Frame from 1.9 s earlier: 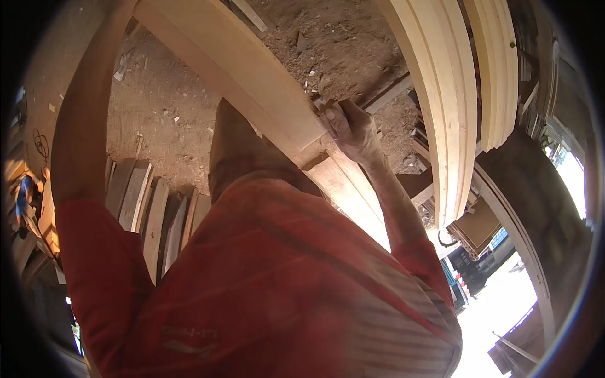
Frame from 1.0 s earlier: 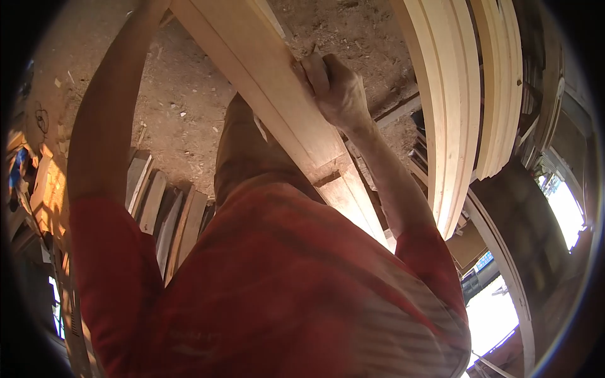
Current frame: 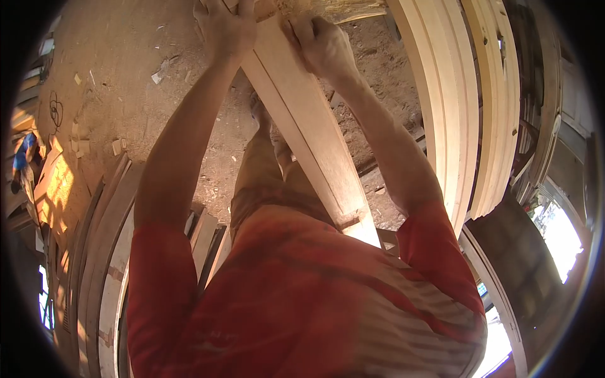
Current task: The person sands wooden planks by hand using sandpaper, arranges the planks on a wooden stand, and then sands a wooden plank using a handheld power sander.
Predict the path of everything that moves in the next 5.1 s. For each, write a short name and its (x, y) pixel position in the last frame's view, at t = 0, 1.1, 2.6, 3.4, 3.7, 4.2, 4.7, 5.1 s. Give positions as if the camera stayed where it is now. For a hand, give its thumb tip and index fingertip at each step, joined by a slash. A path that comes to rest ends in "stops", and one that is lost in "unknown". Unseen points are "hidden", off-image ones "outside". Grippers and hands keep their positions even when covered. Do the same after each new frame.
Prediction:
long notched wooden plank: (340, 197) (338, 195) (336, 203) (341, 181) (337, 172) (333, 154) (326, 141) (321, 135)
folded reddish sandpaper: (296, 34) (280, 8) (365, 181) (308, 61) (307, 54) (310, 69) (306, 59) (295, 37)
left hand: outside outside outside outside outside stops
right hand: (289, 27)/(301, 28) (274, 7)/(295, 18) (365, 180)/(366, 177) (304, 60)/(319, 59) (307, 46)/(314, 56) (307, 55)/(314, 72) (306, 47)/(310, 59) (294, 29)/(298, 29)

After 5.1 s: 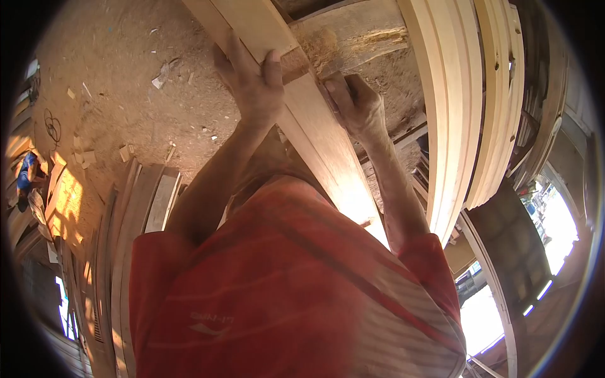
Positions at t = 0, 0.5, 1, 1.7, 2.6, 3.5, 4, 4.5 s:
long notched wooden plank: (356, 204) (364, 210) (365, 220) (361, 217) (347, 202) (358, 205) (362, 213) (362, 219)
folded reddish sandpaper: (329, 94) (356, 148) (356, 138) (377, 195) (388, 235) (386, 215) (385, 225) (390, 257)
left hand: (279, 53)/(231, 30) (279, 54)/(232, 31) (279, 53)/(231, 30) (279, 49)/(226, 30) (297, 79)/(249, 42) (350, 210)/(372, 179) (354, 216)/(364, 183) (346, 220)/(369, 190)
right hand: (328, 87)/(330, 84) (353, 141)/(354, 140) (353, 140)/(354, 137) (374, 201)/(375, 194) (389, 234)/(386, 237) (384, 218)/(386, 216) (386, 227)/(388, 226) (393, 255)/(387, 258)

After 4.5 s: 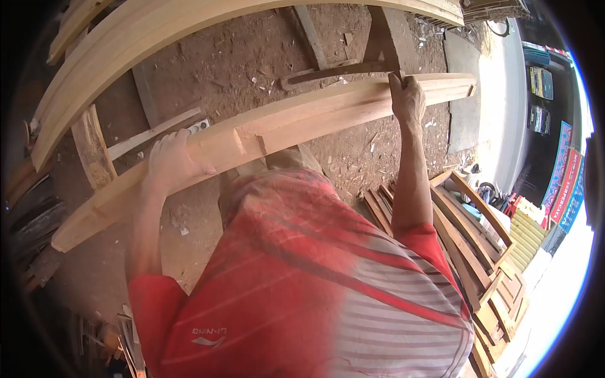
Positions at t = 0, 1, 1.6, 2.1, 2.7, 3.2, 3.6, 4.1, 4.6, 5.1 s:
long notched wooden plank: (246, 137) (251, 142) (256, 105) (242, 111) (235, 93) (231, 96) (260, 86) (263, 99) (248, 106) (253, 105)
folded reddish sandpaper: (397, 81) (360, 133) (379, 113) (267, 95) (371, 69) (323, 74) (326, 76) (361, 100) (269, 113) (321, 94)
left hand: (210, 174)/(186, 136) (210, 181)/(192, 151) (199, 147)/(185, 124) (199, 143)/(182, 121) (195, 130)/(175, 98) (199, 134)/(173, 102) (203, 136)/(181, 107) (200, 147)/(193, 116) stops
right hand: (391, 76)/(399, 86) (380, 124)/(370, 116) (396, 102)/(387, 106) (263, 102)/(277, 92) (376, 56)/(379, 63) (326, 86)/(323, 65) (323, 89)/(327, 75) (382, 100)/(366, 102) (299, 104)/(293, 108) (339, 93)/(329, 102)

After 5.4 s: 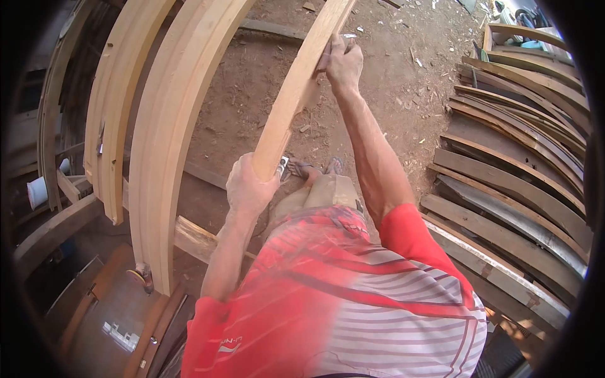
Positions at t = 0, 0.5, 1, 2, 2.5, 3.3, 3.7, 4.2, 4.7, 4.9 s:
long notched wooden plank: (285, 109) (291, 100) (300, 80) (334, 13) (340, 4) (338, 8) (337, 10) (337, 14) (335, 17) (332, 24)
folded reddish sandpaper: (324, 57) (340, 28) outside outside outside outside outside outside outside outside
left hand: (275, 174)/(256, 156) (277, 173)/(256, 156) (283, 167)/(258, 145) (340, 31)/(320, 16) (339, 32)/(319, 16) (337, 32)/(320, 17) (336, 22)/(319, 19) (332, 14)/(319, 17) (329, 12)/(320, 17) (325, 12)/(319, 17)
right hand: (336, 34)/(338, 50) (347, 13)/(351, 27) outside/(365, 1) outside outside outside outside outside outside outside

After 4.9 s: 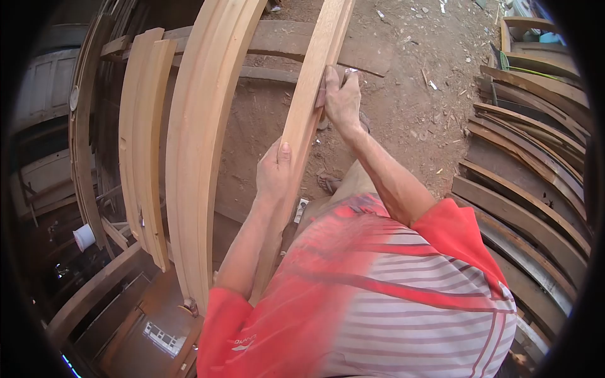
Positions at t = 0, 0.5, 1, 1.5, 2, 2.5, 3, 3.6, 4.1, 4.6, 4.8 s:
long notched wooden plank: (294, 156) (292, 165) (286, 193) (294, 164) (285, 174) (285, 174) (285, 174) (285, 174) (285, 174) (285, 174) (285, 208)
folded reddish sandpaper: (322, 93) (310, 136) (294, 188) (342, 189) (330, 186) (324, 204) (334, 229) (329, 185) (338, 153) (327, 182) (307, 198)
left hand: (284, 145)/(286, 137) (283, 142)/(287, 133) (285, 142)/(289, 137) (283, 174)/(272, 158) (326, 205)/(321, 183) (321, 221)/(313, 198) (322, 234)/(328, 226) (324, 203)/(314, 171) (345, 179)/(326, 141) (279, 191)/(260, 171) (279, 191)/(276, 175)
right hand: (330, 70)/(339, 77) (315, 113)/(327, 115) (296, 174)/(309, 174) (349, 173)/(337, 179) (342, 174)/(328, 172) (351, 197)/(339, 192) (336, 224)/(330, 212) (340, 196)/(330, 174) (351, 167)/(345, 139) (332, 168)/(331, 170) (312, 190)/(311, 191)

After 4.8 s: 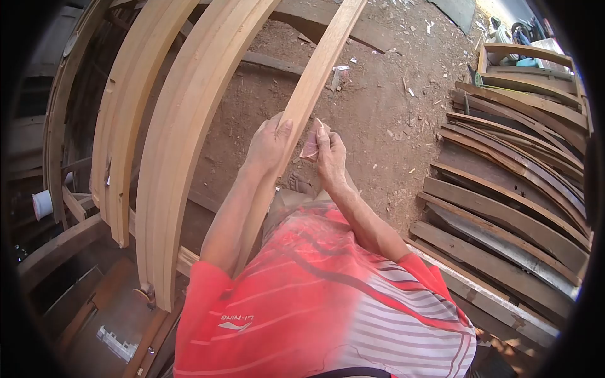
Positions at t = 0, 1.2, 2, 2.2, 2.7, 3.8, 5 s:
long notched wooden plank: (281, 159) (272, 164) (298, 110) (292, 118) (302, 99) (315, 74) (305, 94)
folded reddish sandpaper: (312, 140) (292, 156) (345, 39) (324, 86) (347, 37) outside (333, 28)
left hand: (290, 123)/(283, 114) (289, 117)/(290, 119) (287, 120)/(287, 119) (293, 128)/(288, 122) (300, 135)/(288, 118) (299, 135)/(285, 120) (286, 116)/(285, 114)
right hand: (321, 129)/(315, 136) (294, 148)/(299, 149) (351, 33)/(354, 45) (330, 73)/(332, 83) (354, 25)/(354, 36) outside (331, 31)/(339, 28)

